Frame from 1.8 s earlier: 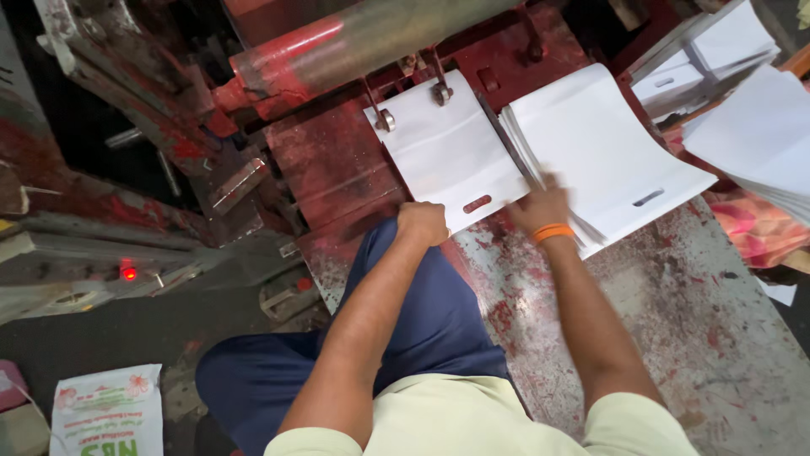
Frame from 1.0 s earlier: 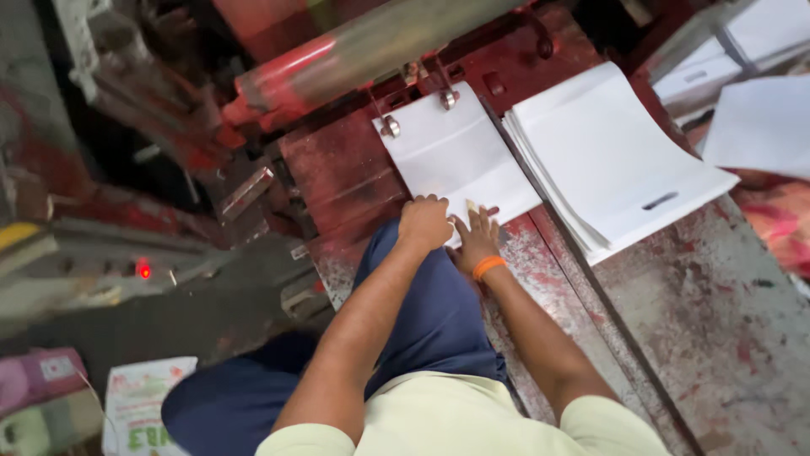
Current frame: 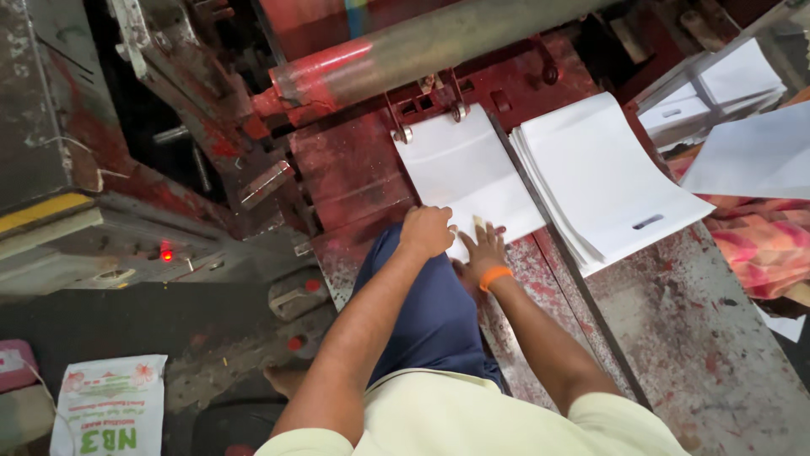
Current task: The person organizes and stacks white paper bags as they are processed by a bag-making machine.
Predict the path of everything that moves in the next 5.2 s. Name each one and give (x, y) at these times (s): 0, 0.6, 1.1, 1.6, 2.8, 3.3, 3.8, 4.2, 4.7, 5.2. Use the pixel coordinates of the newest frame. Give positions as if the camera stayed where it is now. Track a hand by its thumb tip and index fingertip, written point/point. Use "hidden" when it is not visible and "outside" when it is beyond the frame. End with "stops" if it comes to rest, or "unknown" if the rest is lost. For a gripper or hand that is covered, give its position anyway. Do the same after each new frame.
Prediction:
white paper bag: (607, 175) (555, 183) (453, 179) (412, 118) hidden hidden hidden hidden hidden hidden
white paper bag: hidden hidden (599, 182) (582, 184) hidden hidden hidden hidden hidden hidden
white paper bag: hidden hidden hidden hidden (519, 188) (455, 173) hidden hidden hidden hidden
white paper bag: hidden hidden hidden hidden (606, 177) (606, 177) (539, 181) (457, 180) (417, 114) hidden
white paper bag: hidden hidden hidden hidden hidden hidden (596, 176) (596, 176) (591, 172) (458, 185)
left hand: (454, 229)/(446, 223) (428, 239)/(432, 230) (431, 224)/(438, 217) (430, 235)/(438, 214) (437, 234)/(433, 233) (443, 229)/(426, 207) (447, 225)/(440, 223) (443, 224)/(434, 216) (445, 236)/(441, 234) (444, 225)/(437, 223)
right hand: (451, 259)/(462, 232) (504, 244)/(527, 224) (449, 247)/(459, 222) (524, 242)/(549, 220) (491, 262)/(508, 246) (458, 245)/(468, 218) (505, 245)/(527, 230) (448, 265)/(456, 237) (544, 235)/(573, 214) (448, 269)/(455, 245)

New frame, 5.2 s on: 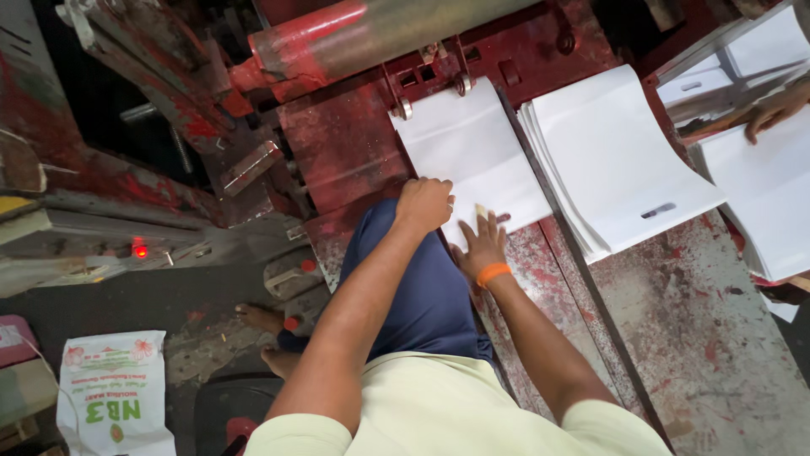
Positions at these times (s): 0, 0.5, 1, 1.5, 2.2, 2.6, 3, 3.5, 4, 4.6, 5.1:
white paper bag: (471, 158) (435, 90) hidden hidden hidden hidden hidden hidden hidden hidden hidden
white paper bag: (618, 157) (621, 152) (474, 165) (437, 98) hidden hidden hidden hidden hidden hidden hidden
white paper bag: hidden hidden (617, 155) (616, 152) (465, 145) (432, 82) hidden hidden hidden hidden hidden
white paper bag: hidden hidden hidden hidden (619, 158) (619, 152) (487, 172) (449, 112) hidden hidden hidden
white paper bag: hidden hidden hidden hidden hidden hidden (620, 155) (620, 155) (492, 175) (441, 101) hidden
white paper bag: hidden hidden hidden hidden hidden hidden hidden hidden (619, 156) (620, 150) (484, 169)
left hand: (451, 201)/(444, 198) (445, 221)/(448, 223) (448, 201)/(441, 193) (442, 214)/(437, 212) (447, 203)/(438, 190) (445, 218)/(443, 216) (452, 200)/(445, 198) (446, 216)/(442, 206) (452, 199)/(444, 196) (445, 214)/(440, 212) (452, 199)/(444, 195)
right hand: (451, 246)/(460, 222) (565, 217)/(603, 193) (455, 253)/(464, 227) (560, 217)/(610, 192) (449, 233)/(460, 202) (560, 214)/(602, 192) (459, 254)/(476, 234) (543, 196)/(584, 176) (465, 247)/(477, 230) (553, 204)/(600, 183) (459, 248)/(468, 229)

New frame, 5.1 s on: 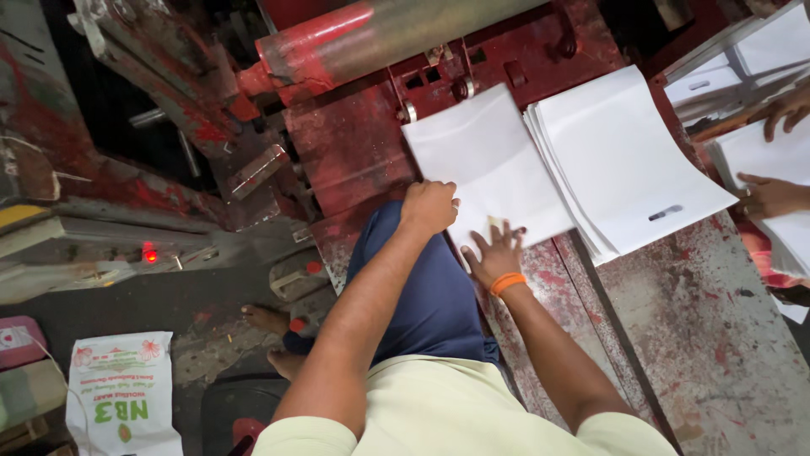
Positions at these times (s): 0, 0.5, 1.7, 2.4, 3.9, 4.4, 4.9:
white paper bag: (489, 171) (453, 112) hidden hidden hidden hidden hidden
white paper bag: (626, 160) (627, 155) (433, 74) hidden hidden hidden hidden
white paper bag: hidden hidden (624, 156) (471, 147) hidden hidden hidden
white paper bag: hidden hidden hidden hidden (555, 159) (470, 145) hidden
white paper bag: hidden hidden hidden hidden (637, 160) (637, 160) (582, 161)
left hand: (457, 201)/(449, 197) (447, 218)/(443, 210) (456, 216)/(451, 213) (452, 205)/(439, 178) (457, 207)/(452, 200) (455, 209)/(443, 191) (457, 209)/(452, 204)
right hand: (464, 250)/(472, 231) (554, 206)/(602, 184) (562, 215)/(594, 192) (474, 221)/(486, 192) (513, 230)/(534, 209) (460, 221)/(470, 191) (529, 221)/(555, 202)

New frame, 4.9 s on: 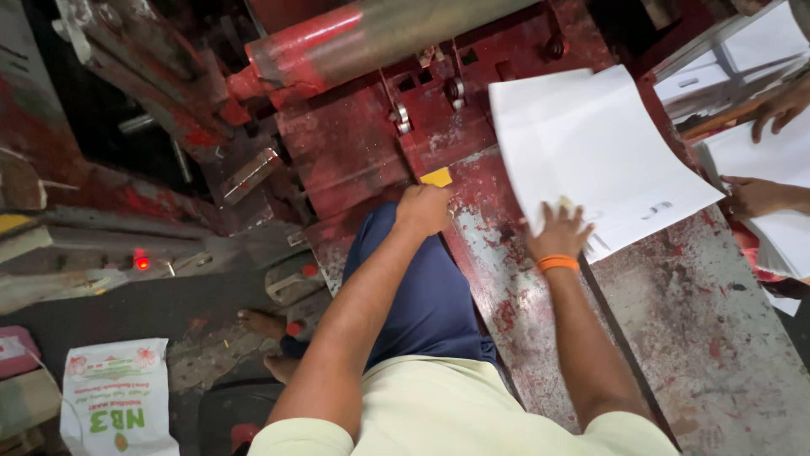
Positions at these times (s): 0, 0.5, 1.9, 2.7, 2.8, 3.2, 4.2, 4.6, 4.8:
white paper bag: (570, 160) (462, 150) hidden hidden hidden hidden hidden hidden hidden
white paper bag: hidden hidden (610, 152) (462, 146) (457, 138) hidden hidden hidden hidden
white paper bag: hidden hidden hidden (616, 158) (616, 158) (559, 162) hidden hidden hidden
white paper bag: hidden hidden hidden hidden hidden (640, 155) (544, 158) (471, 155) (466, 147)
left hand: (448, 210)/(443, 205) (443, 207)/(437, 195) (445, 219)/(435, 212) (444, 207)/(433, 175) (446, 214)/(434, 199) (455, 204)/(445, 201) (452, 203)/(443, 200) (445, 202)/(436, 190) (446, 209)/(435, 186)
right hand: (520, 220)/(546, 201) (447, 233)/(457, 203) (554, 211)/(604, 185) (462, 223)/(474, 198) (499, 203)/(522, 186) (505, 232)/(525, 211) (510, 228)/(531, 207) (446, 237)/(457, 207) (476, 214)/(490, 191)

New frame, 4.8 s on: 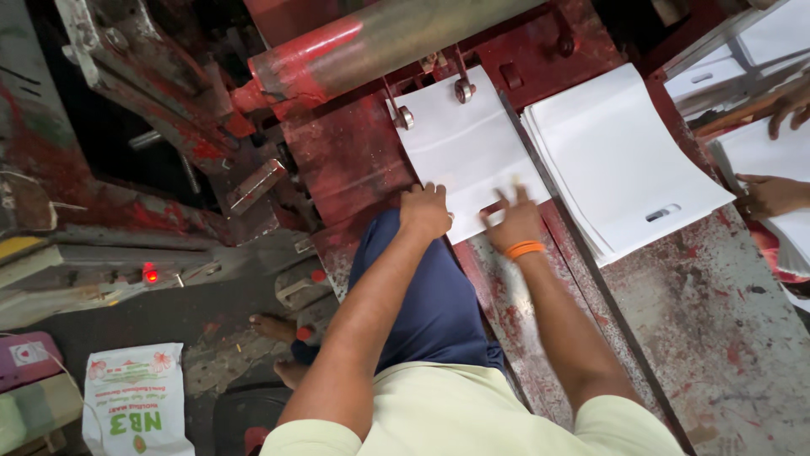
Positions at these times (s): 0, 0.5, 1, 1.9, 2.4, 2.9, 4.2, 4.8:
white paper bag: (623, 158) (523, 163) (469, 150) hidden hidden hidden hidden hidden
white paper bag: hidden (628, 157) (628, 157) (469, 155) (426, 81) hidden hidden hidden
white paper bag: hidden hidden hidden (618, 157) (604, 159) (469, 159) hidden hidden
white paper bag: hidden hidden hidden hidden hidden (615, 157) (465, 151) hidden
white paper bag: hidden hidden hidden hidden hidden hidden (616, 158) (494, 184)
left hand: (450, 214)/(439, 191) (456, 206)/(447, 205) (448, 212)/(437, 198) (448, 208)/(439, 194) (458, 218)/(453, 210) (452, 210)/(444, 199) stops
right hand: (481, 218)/(495, 195) (496, 242)/(513, 222) (470, 220)/(481, 195) (451, 238)/(460, 206) (545, 221)/(573, 197) (452, 244)/(460, 214) (509, 210)/(531, 183) (472, 251)/(488, 235)

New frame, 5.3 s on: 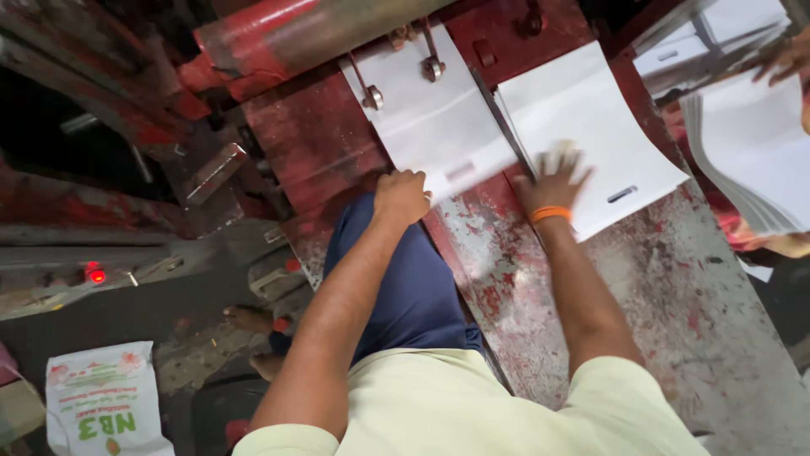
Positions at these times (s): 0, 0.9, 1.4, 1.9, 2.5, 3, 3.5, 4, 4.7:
white paper bag: (585, 134) (437, 126) hidden hidden hidden hidden hidden hidden hidden
white paper bag: hidden (618, 134) (535, 141) (434, 130) hidden hidden hidden hidden hidden
white paper bag: hidden hidden (607, 136) (607, 136) (498, 148) (431, 134) hidden hidden hidden
white paper bag: hidden hidden hidden hidden (610, 136) (610, 136) (509, 145) (438, 129) hidden
white paper bag: hidden hidden hidden hidden hidden hidden (611, 135) (611, 135) (472, 168)
left hand: (428, 195)/(418, 186) (424, 197)/(417, 182) (429, 212)/(424, 200) (420, 193)/(416, 183) (431, 192)/(423, 191) stops
right hand: (514, 176)/(541, 150) (427, 188)/(427, 165) (508, 200)/(522, 168) (424, 187)/(429, 158) (481, 214)/(493, 198) (443, 199)/(451, 182) (493, 210)/(503, 199) (454, 199)/(462, 181) (446, 212)/(455, 194)

